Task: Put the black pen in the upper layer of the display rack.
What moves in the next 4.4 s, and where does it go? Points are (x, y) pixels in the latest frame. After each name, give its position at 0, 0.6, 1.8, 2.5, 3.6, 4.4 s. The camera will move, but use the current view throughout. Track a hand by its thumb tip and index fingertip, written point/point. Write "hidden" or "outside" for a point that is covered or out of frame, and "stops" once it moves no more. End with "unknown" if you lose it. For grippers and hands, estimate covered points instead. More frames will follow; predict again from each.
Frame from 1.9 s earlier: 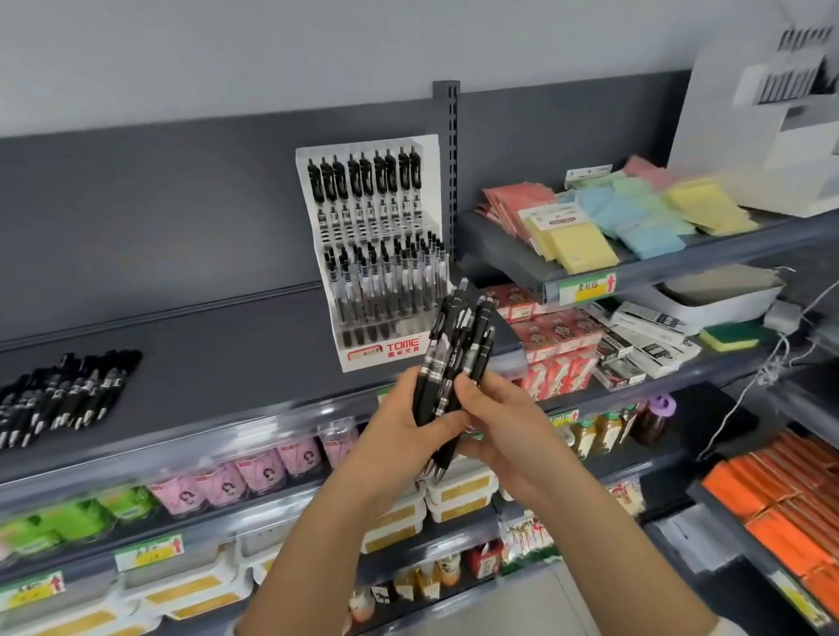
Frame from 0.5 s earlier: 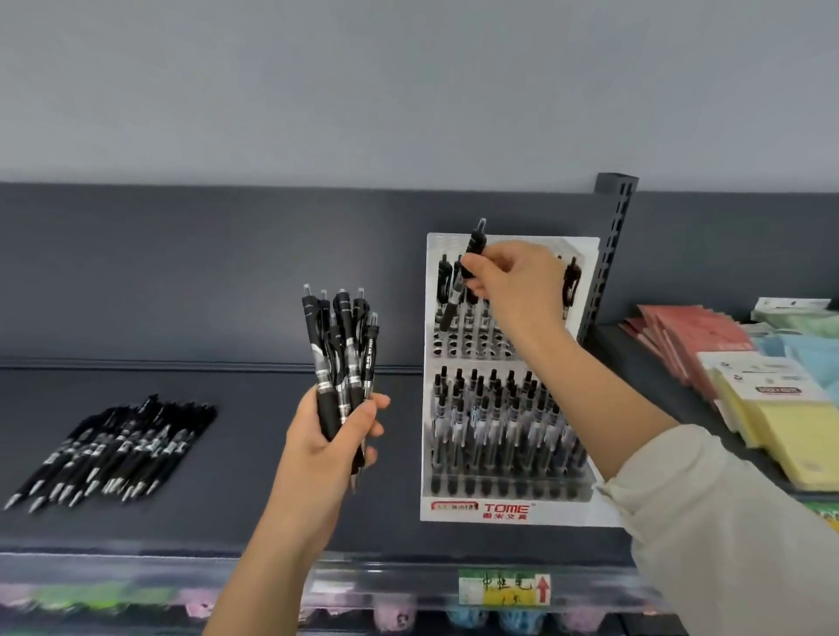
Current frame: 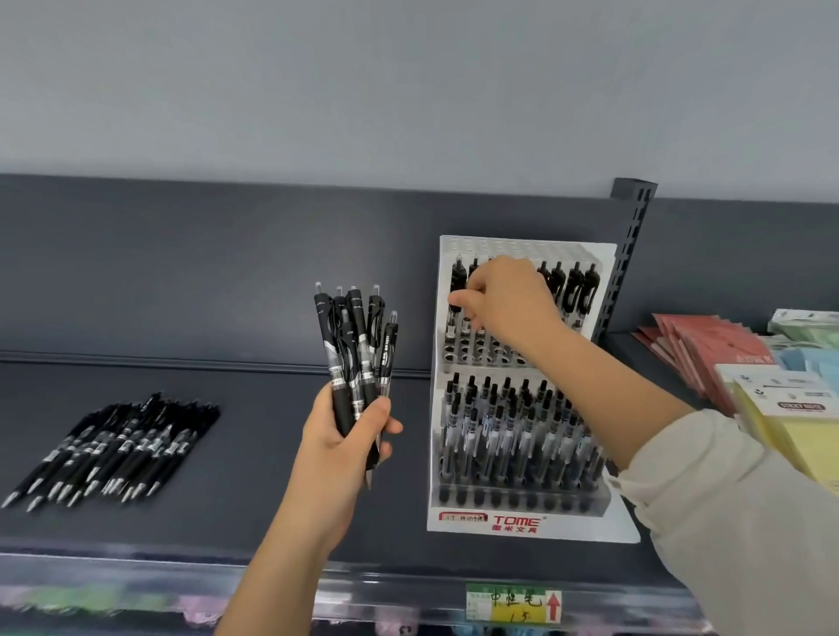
bunch of black pens: (355, 367) (364, 373) (329, 369) (371, 377) (332, 373) (364, 373)
black pen: hidden (401, 370) (469, 311) hidden hidden hidden
black pen: hidden hidden (358, 358) (409, 365) (485, 314) hidden
black pen: hidden hidden hidden hidden (363, 364) (401, 359)
left hand: (384, 396)/(382, 388) (391, 401)/(391, 383) (369, 398)/(368, 398) (400, 412)/(411, 389) (351, 390)/(372, 428) (402, 397)/(403, 408)
right hand: (449, 287)/(473, 307) (384, 354)/(399, 365) (478, 287)/(490, 318) (408, 340)/(412, 350) (485, 293)/(495, 315) (402, 358)/(414, 340)

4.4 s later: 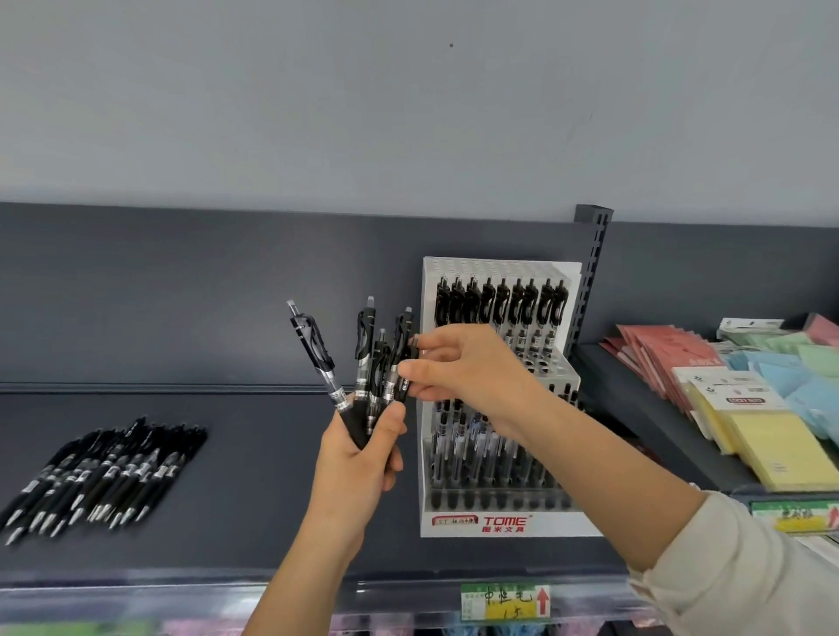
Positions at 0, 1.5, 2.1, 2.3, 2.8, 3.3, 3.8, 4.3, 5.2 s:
bunch of black pens: (362, 383) (360, 372) (377, 364) (386, 360) (365, 357) (376, 344) (421, 332) (403, 316) (458, 312)
black pen: (396, 368) (487, 325) hidden hidden hidden hidden hidden hidden hidden
black pen: hidden (391, 366) (419, 359) (435, 361) (529, 286) (501, 329) hidden hidden hidden
black pen: hidden hidden hidden hidden (386, 374) (395, 365) (434, 352) (529, 291) (527, 321)
black pen: hidden hidden hidden hidden (376, 351) (384, 342) (424, 331) (420, 317) (480, 314)
black pen: (329, 378) (333, 371) (354, 359) (370, 357) (351, 357) (361, 345) (411, 332) (391, 315) (443, 307)
left hand: (398, 403)/(398, 414) (381, 391)/(396, 420) (409, 383)/(423, 405) (419, 393)/(422, 396) (389, 380)/(399, 378) (386, 359)/(407, 374) (430, 363)/(438, 380) (410, 334)/(439, 329) (466, 332)/(481, 319)
right hand: (398, 367)/(407, 351) (492, 294)/(498, 303) (428, 327)/(437, 339) (419, 340)/(428, 346) (530, 265)/(537, 274) (489, 317)/(511, 331) (430, 325)/(435, 336) (540, 265)/(544, 257) (522, 283)/(526, 299)

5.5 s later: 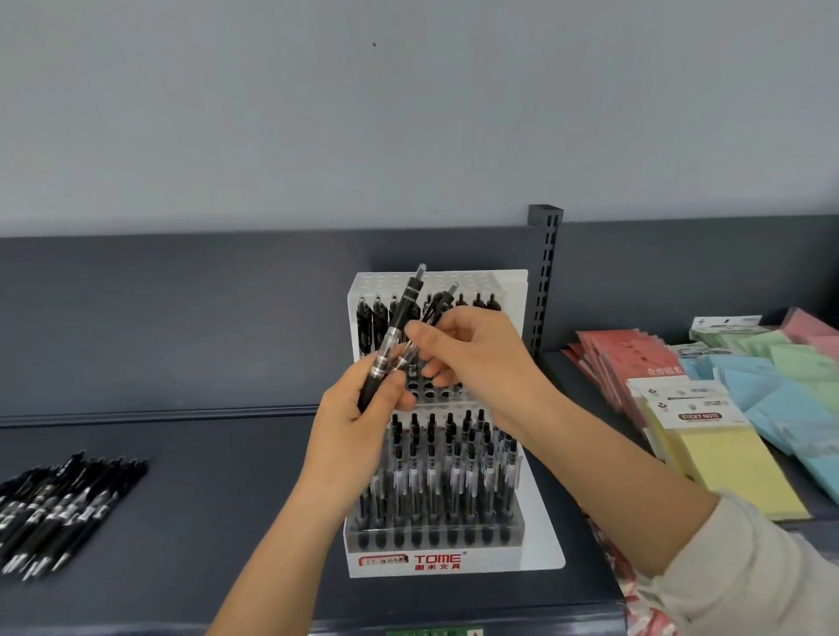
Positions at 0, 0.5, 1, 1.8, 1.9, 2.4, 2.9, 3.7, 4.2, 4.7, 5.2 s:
black pen: (417, 341) (493, 303) (480, 303) hidden hidden hidden hidden hidden hidden hidden hidden
black pen: (392, 338) (338, 330) (329, 349) (391, 360) (422, 366) (519, 313) (489, 333) (483, 346) hidden hidden hidden
left hand: (402, 368)/(417, 350) (343, 347)/(373, 372) (318, 370)/(348, 370) (386, 376)/(399, 374) (416, 385)/(428, 382) (358, 391)/(357, 392) (359, 389)/(357, 388) (351, 385)/(338, 369) outside outside (21, 517)/(13, 518)
right hand: (406, 324)/(418, 342) (495, 283)/(486, 283) (482, 287)/(482, 288) (441, 328)/(452, 350) (424, 347)/(430, 365) (521, 301)/(517, 290) (492, 315)/(505, 318) (481, 335)/(481, 343) (139, 487)/(167, 460) (59, 495)/(105, 509) (69, 509)/(95, 508)

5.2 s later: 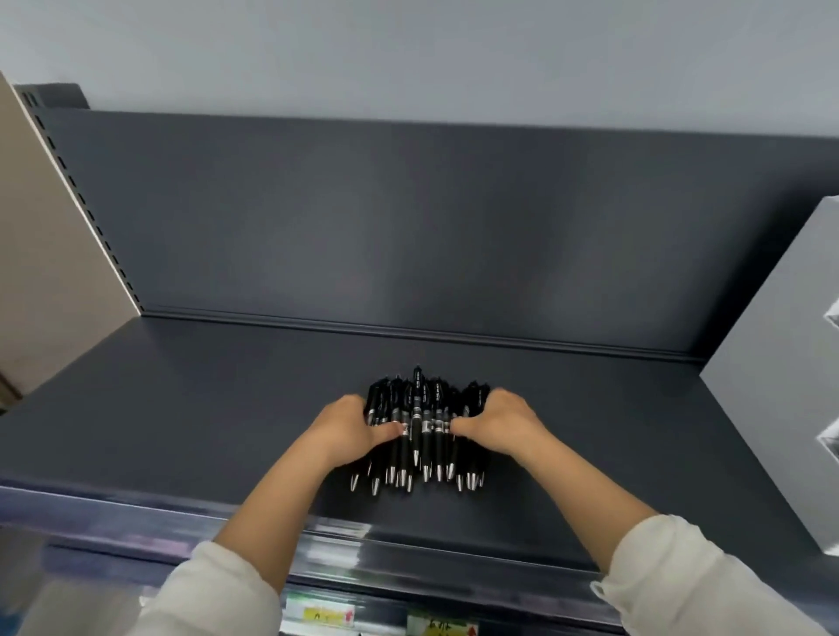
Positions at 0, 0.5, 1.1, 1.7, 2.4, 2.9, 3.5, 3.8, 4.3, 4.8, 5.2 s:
bunch of black pens: hidden (366, 429) (353, 401) (580, 453) outside outside outside outside outside outside outside
left hand: (403, 424)/(374, 421) (379, 428)/(357, 413) (374, 405)/(364, 400) (601, 460)/(600, 443) outside outside outside outside outside outside outside
right hand: (450, 424)/(478, 428) (467, 425)/(486, 413) (497, 396)/(496, 404) (604, 413)/(584, 412) outside outside outside outside outside outside outside

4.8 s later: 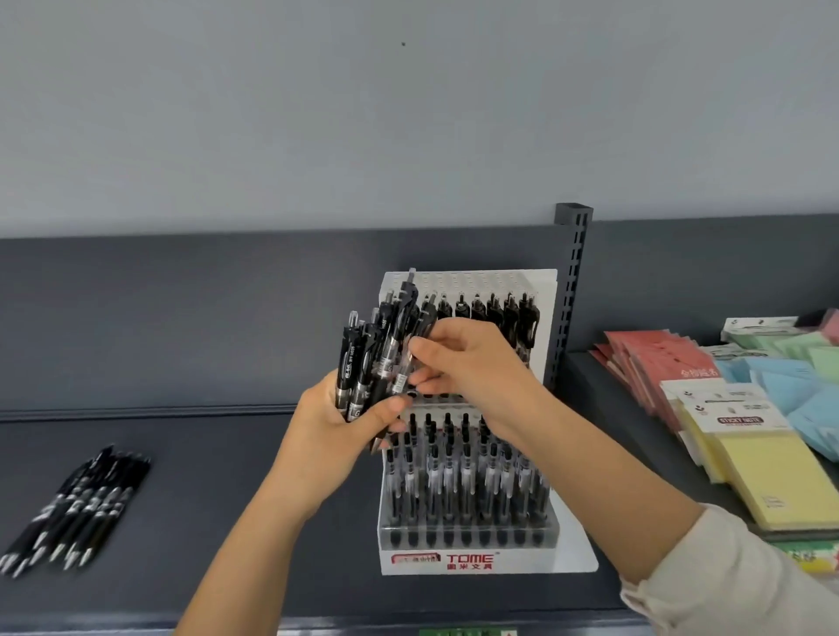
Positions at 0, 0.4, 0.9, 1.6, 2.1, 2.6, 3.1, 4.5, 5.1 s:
bunch of black pens: (378, 357) (285, 363) (301, 366) (308, 372) (303, 381) (327, 388) (290, 381) (353, 375) (324, 382)
black pen: (410, 357) (401, 311) (391, 348) stops
black pen: hidden (302, 342) (318, 346) (426, 315) (409, 350) stops
black pen: hidden hidden hidden (324, 365) (332, 370) (360, 376) (443, 309) hidden (426, 348)
black pen: hidden hidden hidden hidden hidden hidden hidden (407, 367) (448, 339)
left hand: (399, 397)/(394, 382) (316, 387)/(311, 380) (330, 392)/(323, 383) (337, 377)/(341, 384) (332, 387)/(330, 387) (360, 390)/(355, 389) (326, 377)/(324, 391) (373, 373)/(392, 380) (339, 374)/(345, 416)
right hand: (410, 344)/(409, 355) (397, 300)/(396, 310) (380, 344)/(413, 367) (430, 296)/(427, 300) (406, 339)/(428, 361) (373, 341)/(385, 350) (454, 284)/(450, 291) (422, 341)/(419, 341) (444, 317)/(454, 328)

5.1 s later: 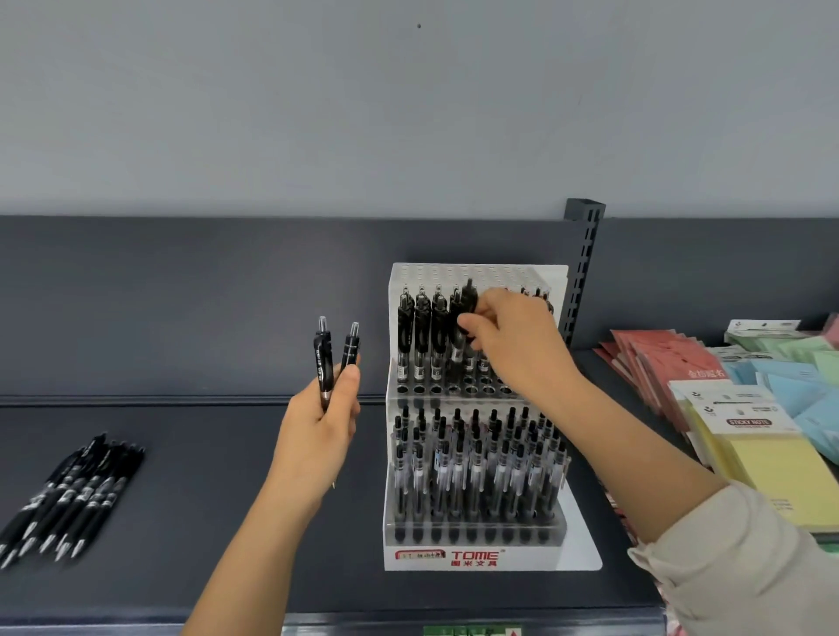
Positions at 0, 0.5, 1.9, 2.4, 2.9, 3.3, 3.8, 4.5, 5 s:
bunch of black pens: (334, 374) (358, 375) hidden hidden hidden hidden hidden hidden hidden
black pen: (346, 374) (376, 369) (474, 342) (474, 343) (473, 343) (473, 343) hidden hidden hidden
black pen: (325, 380) (344, 378) (347, 374) (464, 349) (521, 319) (491, 345) hidden hidden hidden
left hand: (351, 366)/(355, 409) (375, 373)/(389, 353) (388, 373)/(387, 374) (449, 383)/(445, 351) (390, 381)/(391, 377) (391, 381)/(392, 378) (279, 415)/(270, 410) (8, 508)/outside (50, 525)/(60, 478)
right hand: (458, 310)/(467, 322) (452, 327)/(470, 343) (467, 324)/(486, 338) (479, 330)/(475, 330) (525, 296)/(529, 319) (485, 330)/(510, 351) (426, 350)/(434, 331) (67, 484)/(142, 475) (47, 496)/(83, 501)

